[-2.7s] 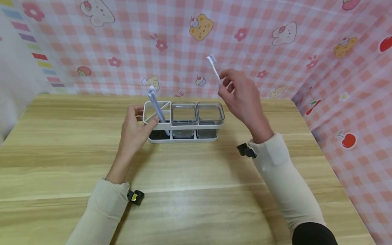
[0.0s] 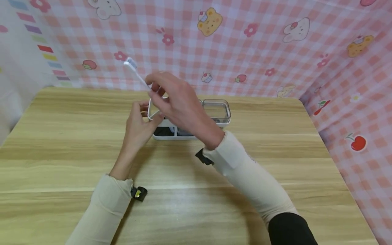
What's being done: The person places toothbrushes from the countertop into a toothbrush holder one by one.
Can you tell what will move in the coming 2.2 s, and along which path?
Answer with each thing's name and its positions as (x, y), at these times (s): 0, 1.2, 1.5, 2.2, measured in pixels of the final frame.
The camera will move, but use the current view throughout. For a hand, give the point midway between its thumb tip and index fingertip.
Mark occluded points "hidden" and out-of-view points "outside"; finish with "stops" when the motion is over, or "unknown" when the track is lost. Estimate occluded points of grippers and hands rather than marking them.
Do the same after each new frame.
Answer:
white toothbrush: (145, 85) (161, 105) (162, 107) (163, 112)
right hand: (148, 90) (161, 108) (162, 110) (164, 116)

